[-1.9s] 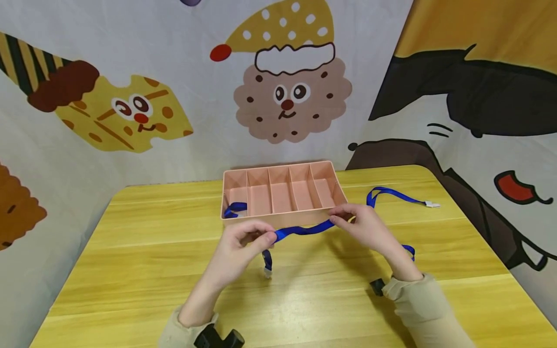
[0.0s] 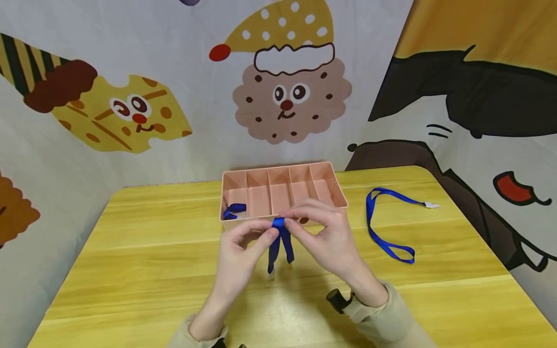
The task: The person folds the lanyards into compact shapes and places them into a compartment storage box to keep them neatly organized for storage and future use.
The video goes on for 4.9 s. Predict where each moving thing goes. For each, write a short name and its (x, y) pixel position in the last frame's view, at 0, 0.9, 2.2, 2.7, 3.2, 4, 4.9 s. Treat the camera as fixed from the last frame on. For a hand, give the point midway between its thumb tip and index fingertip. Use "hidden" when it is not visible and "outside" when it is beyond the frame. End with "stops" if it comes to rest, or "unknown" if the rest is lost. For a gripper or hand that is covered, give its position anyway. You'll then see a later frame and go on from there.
blue lanyard with white clip: (279, 241) (273, 245) (275, 246) (286, 235) (300, 225) (313, 213) (313, 217)
left hand: (277, 229) (272, 229) (276, 230) (290, 236) (301, 240) (298, 239) (304, 244)
right hand: (285, 220) (274, 229) (281, 225) (295, 213) (320, 195) (348, 177) (342, 181)

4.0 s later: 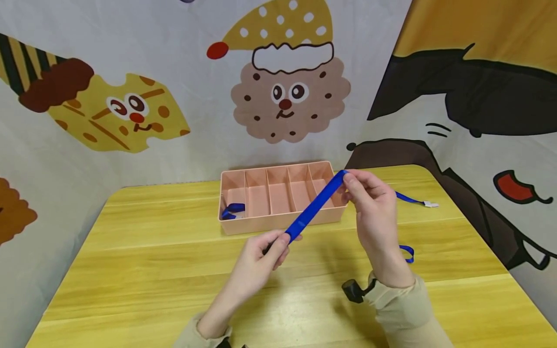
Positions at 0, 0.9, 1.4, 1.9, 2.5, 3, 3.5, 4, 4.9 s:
blue lanyard with white clip: (312, 212) (312, 216) (303, 230) (300, 238) (308, 223) (303, 218) (303, 223) (289, 226) (275, 235)
left hand: (297, 239) (303, 243) (308, 248) (310, 247) (307, 243) (299, 239) (297, 242) (287, 236) (279, 230)
right hand: (347, 176) (341, 180) (318, 202) (313, 206) (330, 185) (331, 181) (326, 181) (313, 188) (286, 212)

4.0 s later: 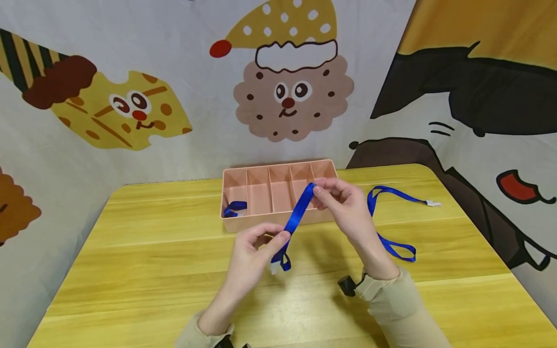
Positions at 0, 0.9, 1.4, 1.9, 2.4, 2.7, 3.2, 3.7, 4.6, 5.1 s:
blue lanyard with white clip: (292, 225) (278, 235) (282, 240) (278, 237) (274, 235) (271, 238) (269, 238) (266, 242) (266, 242) (279, 227)
left hand: (290, 236) (282, 229) (286, 232) (281, 228) (271, 223) (270, 222) (270, 221) (271, 221) (270, 222) (276, 220)
right hand: (316, 187) (289, 211) (291, 212) (290, 214) (282, 221) (278, 225) (276, 226) (274, 229) (273, 234) (288, 218)

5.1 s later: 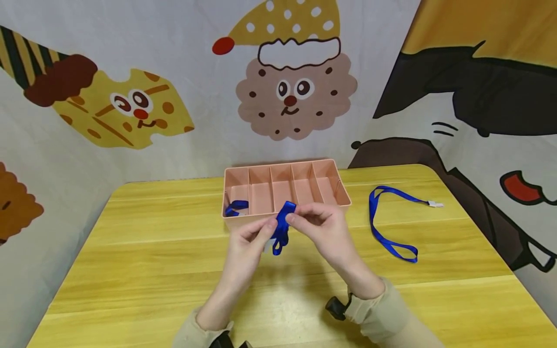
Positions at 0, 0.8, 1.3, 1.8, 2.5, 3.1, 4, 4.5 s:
left hand: (278, 220) (277, 222) (283, 226) (288, 228) (291, 228) (292, 231) (286, 228) (286, 227)

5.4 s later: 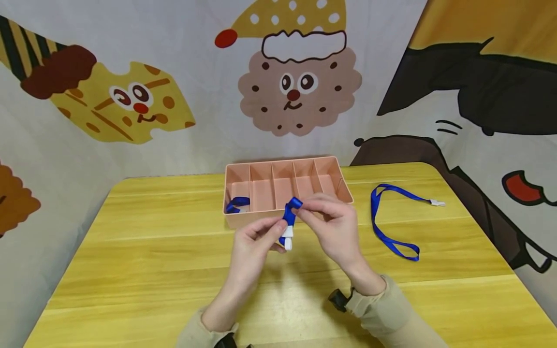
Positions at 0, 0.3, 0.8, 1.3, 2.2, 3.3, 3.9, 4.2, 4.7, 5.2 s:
blue lanyard with white clip: (289, 221) (286, 229) (283, 230) (283, 228) (288, 226) (284, 216) stops
right hand: (297, 209) (293, 213) (291, 220) (290, 222) (292, 216) (291, 214) (287, 214) stops

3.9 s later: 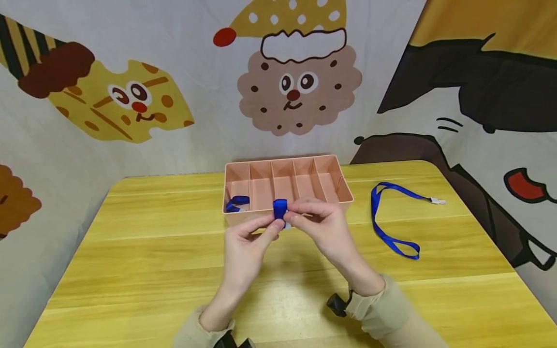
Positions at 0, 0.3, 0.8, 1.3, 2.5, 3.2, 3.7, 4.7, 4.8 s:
blue lanyard with white clip: (280, 212) (278, 211) (280, 211) (281, 212) (290, 204) (280, 192) (268, 173) (260, 179) (260, 181)
left hand: (280, 221) (279, 221) (281, 221) (283, 221) (223, 199) stops
right hand: (286, 213) (285, 213) (284, 212) (283, 213) (294, 202) (282, 190) (268, 169) (258, 176) (258, 178)

